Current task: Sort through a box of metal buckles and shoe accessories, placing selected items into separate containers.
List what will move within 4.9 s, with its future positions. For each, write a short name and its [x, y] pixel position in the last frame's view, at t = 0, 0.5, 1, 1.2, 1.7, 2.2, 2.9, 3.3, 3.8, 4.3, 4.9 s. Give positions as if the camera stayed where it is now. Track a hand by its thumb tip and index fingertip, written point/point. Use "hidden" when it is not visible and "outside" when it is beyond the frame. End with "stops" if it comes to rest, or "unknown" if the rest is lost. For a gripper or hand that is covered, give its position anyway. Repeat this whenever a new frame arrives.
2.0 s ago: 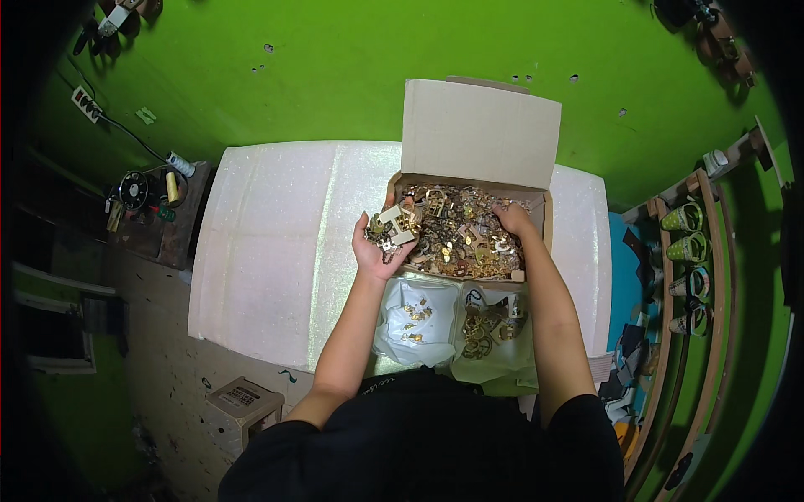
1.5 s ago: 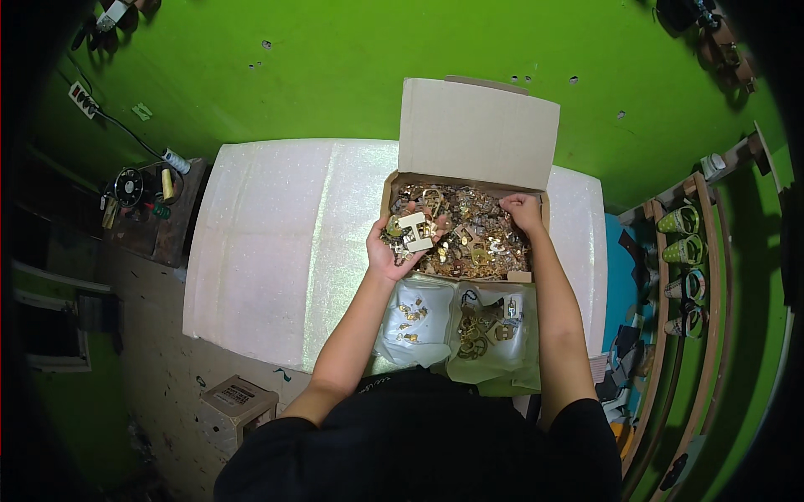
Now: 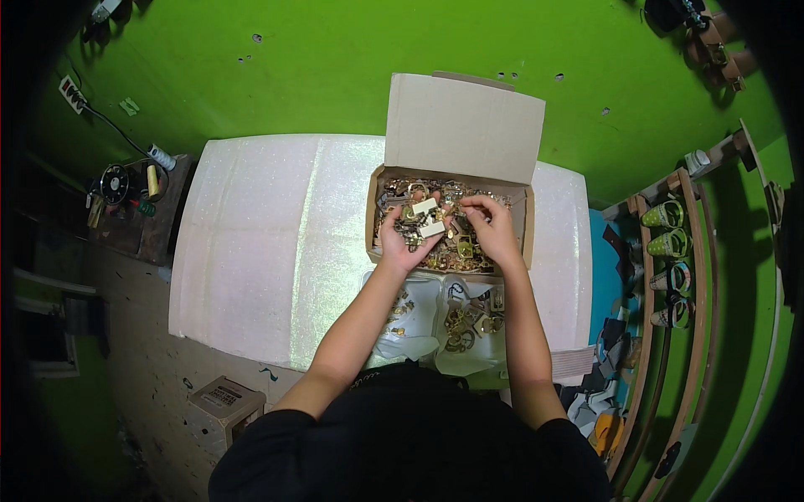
handful of mixed metal buckles: [420, 223] [387, 223] [402, 226] [410, 229] [416, 235] [424, 235] [427, 242] [433, 267] [443, 282] [444, 285] [449, 284]
cream H-shaped buckle: [428, 217] [393, 215] [410, 221] [417, 225] [425, 229] [440, 219] [438, 234] [448, 257] [454, 273] [459, 278] [461, 276]
left hand: [403, 206]/[421, 192] [369, 208]/[385, 192] [384, 209]/[402, 197] [391, 212]/[410, 199] [398, 214]/[418, 203] [414, 211]/[437, 204] [410, 219]/[433, 207] [418, 242]/[443, 232] [431, 254]/[460, 251] [437, 253]/[465, 257] [436, 254]/[468, 253]
right hand: [466, 210]/[462, 203] [506, 205]/[505, 200] [486, 206]/[488, 203] [490, 203]/[496, 201] [484, 201]/[489, 199] [429, 241]/[430, 228] [458, 247]/[462, 244] [461, 264]/[464, 270] [469, 290]/[468, 272] [465, 283]/[465, 267] [481, 263]/[484, 260]

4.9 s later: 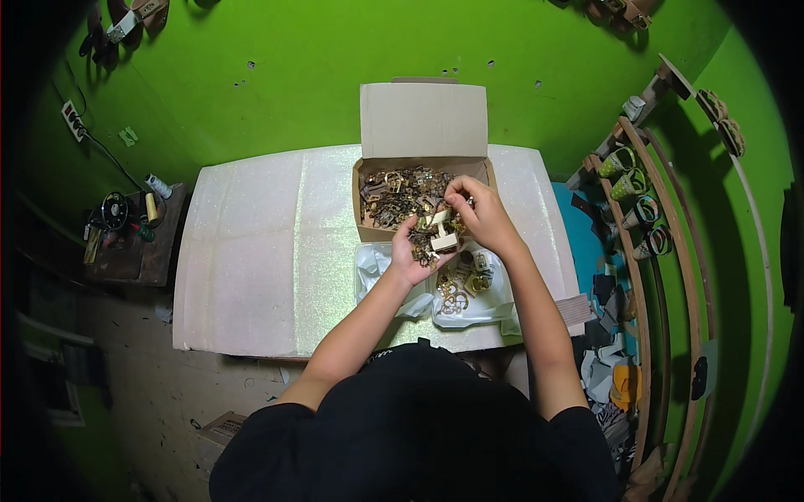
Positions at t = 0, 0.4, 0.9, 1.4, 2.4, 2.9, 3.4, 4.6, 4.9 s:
handful of mixed metal buckles: [432, 240] [433, 239] [411, 240] [406, 242] [397, 247] [400, 250] [403, 252] [429, 262] [424, 256]
cream H-shaped buckle: [441, 231] [439, 232] [418, 230] [413, 234] [403, 240] [406, 242] [409, 245] [437, 255] [430, 250]
black ring buckle: hidden [458, 193] [503, 215] [474, 259] [460, 266] hidden hidden [484, 303] [475, 303]
left hand: [416, 215]/[442, 210] [415, 217]/[437, 209] [396, 220]/[415, 208] unknown
right hand: [450, 196]/[453, 196] [465, 171]/[460, 177] [509, 184]/[504, 189] [480, 243]/[476, 249] [466, 257]/[458, 263] [435, 256]/[442, 262] [439, 258]/[445, 261] [490, 302]/[493, 299] [487, 293]/[488, 290]

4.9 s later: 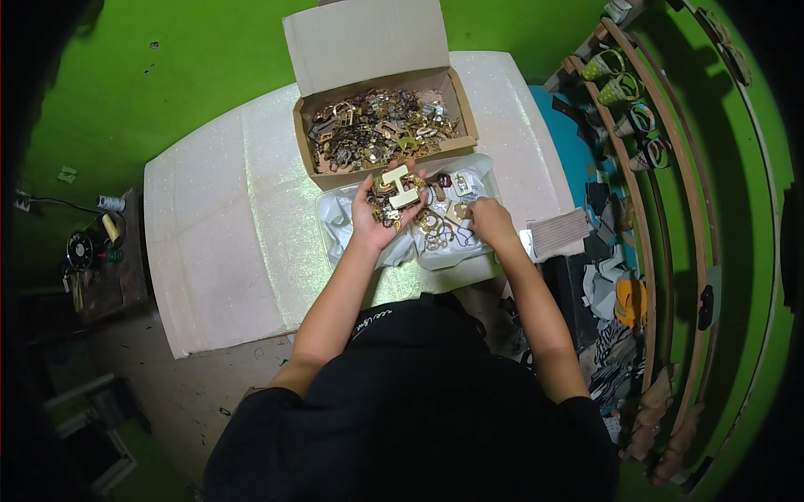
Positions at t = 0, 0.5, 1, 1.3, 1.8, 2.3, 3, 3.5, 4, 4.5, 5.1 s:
handful of mixed metal buckles: [393, 195] [369, 195] [372, 194] [370, 196] hidden hidden [377, 195] stops
cream H-shaped buckle: [400, 186] [374, 187] [377, 184] [375, 186] hidden hidden [381, 186] [379, 188] [380, 187] [381, 187] [386, 184]
black ring buckle: [462, 232] [461, 227] [459, 221] [459, 218] [460, 220] [461, 222] [461, 219] [460, 214] [460, 218] [460, 223] hidden
left hand: [373, 175]/[395, 162] [348, 179]/[366, 160] stops
right hand: [474, 219]/[475, 215] [453, 217]/[462, 202] [454, 232]/[456, 226] [473, 223]/[474, 222] [446, 219]/[449, 221] [470, 185]/[466, 190] [478, 208]/[477, 210] [446, 248]/[454, 235] [454, 215]/[456, 216] [470, 222]/[466, 214] [430, 197]/[438, 194]

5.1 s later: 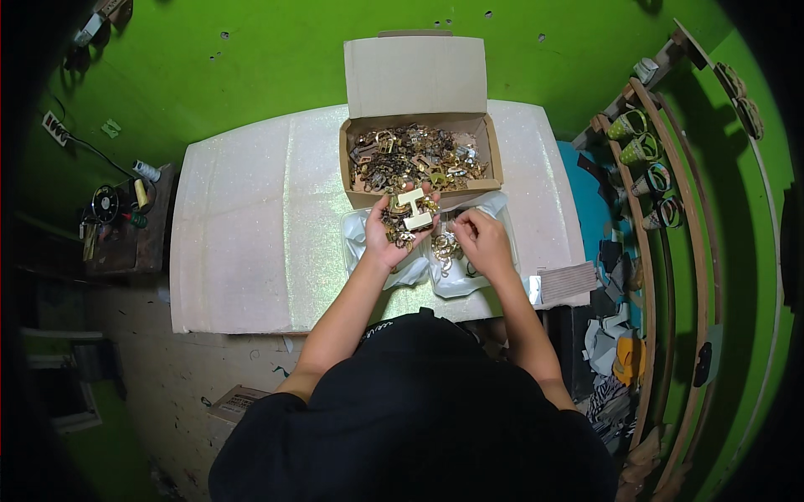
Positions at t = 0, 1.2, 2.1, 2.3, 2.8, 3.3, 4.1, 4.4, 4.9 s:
handful of mixed metal buckles: [407, 218] [390, 213] [402, 223] [396, 222] [388, 218] [403, 224] [401, 224] [385, 215] [399, 221]
cream H-shaped buckle: [415, 208] [447, 232] [439, 229] stops
thin gold ornament: hidden hidden [426, 200] [450, 194] [447, 214] hidden hidden hidden hidden
square cream-gold buckle: hidden [406, 207] [418, 218] [413, 213] [404, 209] [422, 216] [444, 211] [473, 229] hidden
round gold buckle: hidden [384, 202] [397, 209] [391, 207] [380, 205] [400, 209] [397, 206] [379, 198] [394, 203]
beige ring buckle: hidden hidden hidden hidden hidden hidden [415, 214] [396, 207] [411, 211]
left hand: [389, 195]/[411, 184] [371, 194]/[389, 181] [385, 199]/[408, 187] [380, 198]/[401, 186] [371, 198]/[390, 182] [388, 198]/[412, 188] [386, 199]/[409, 190] [372, 193]/[390, 180] [386, 195]/[406, 182]
right hand: [452, 228]/[459, 226] [456, 236]/[456, 240] [432, 209]/[440, 199] [460, 200]/[459, 198] [454, 222]/[455, 216] [435, 214]/[443, 216] [459, 206]/[452, 215] [485, 222]/[481, 231] [449, 211]/[447, 207]

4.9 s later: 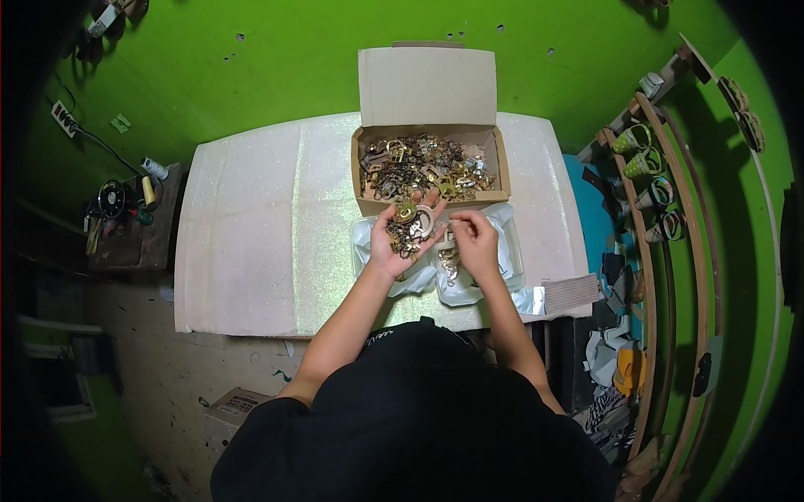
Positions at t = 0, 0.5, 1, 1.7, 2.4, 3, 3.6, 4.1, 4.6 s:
round gold buckle: [404, 212] [423, 218] [461, 208] [476, 232] [474, 163] [462, 161] [451, 162] stops
left hand: [396, 204]/[416, 192] [410, 209]/[436, 206] [410, 206]/[434, 200] [384, 204]/[403, 191] [382, 206]/[401, 194] [384, 199]/[402, 186] unknown
right hand: [457, 222]/[455, 218] [440, 213]/[451, 215] [468, 205]/[467, 208] [472, 246]/[484, 221] [474, 156]/[470, 157] [460, 150]/[454, 155] [467, 151]/[446, 154] [449, 160]/[446, 151] [445, 160]/[444, 163]

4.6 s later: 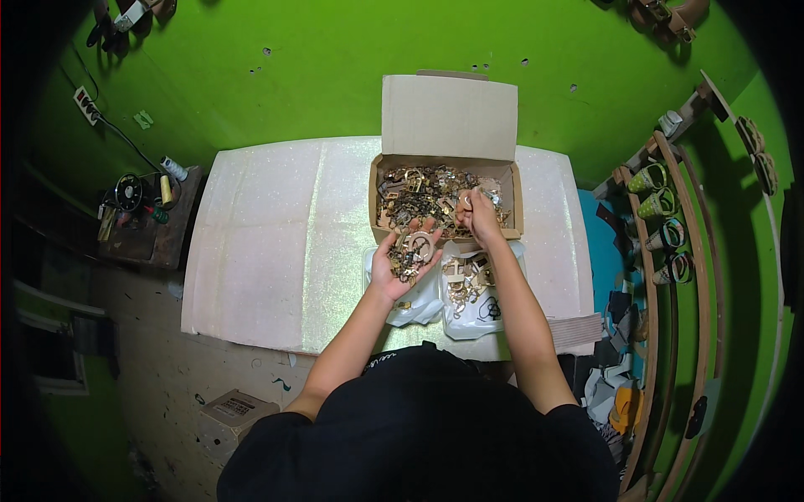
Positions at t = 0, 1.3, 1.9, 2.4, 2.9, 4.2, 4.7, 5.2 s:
handful of mixed metal buckles: [410, 254] hidden hidden [405, 256] hidden [425, 260] stops
beige ring buckle: [421, 246] hidden hidden [414, 247] hidden [437, 252] [440, 250] [451, 241]
right hand: [460, 194]/[459, 196] [452, 205]/[449, 190] [458, 206]/[459, 195] [463, 190]/[455, 194] [460, 192]/[453, 196] [485, 258]/[486, 253] [447, 258]/[455, 260] [450, 256]/[461, 244]

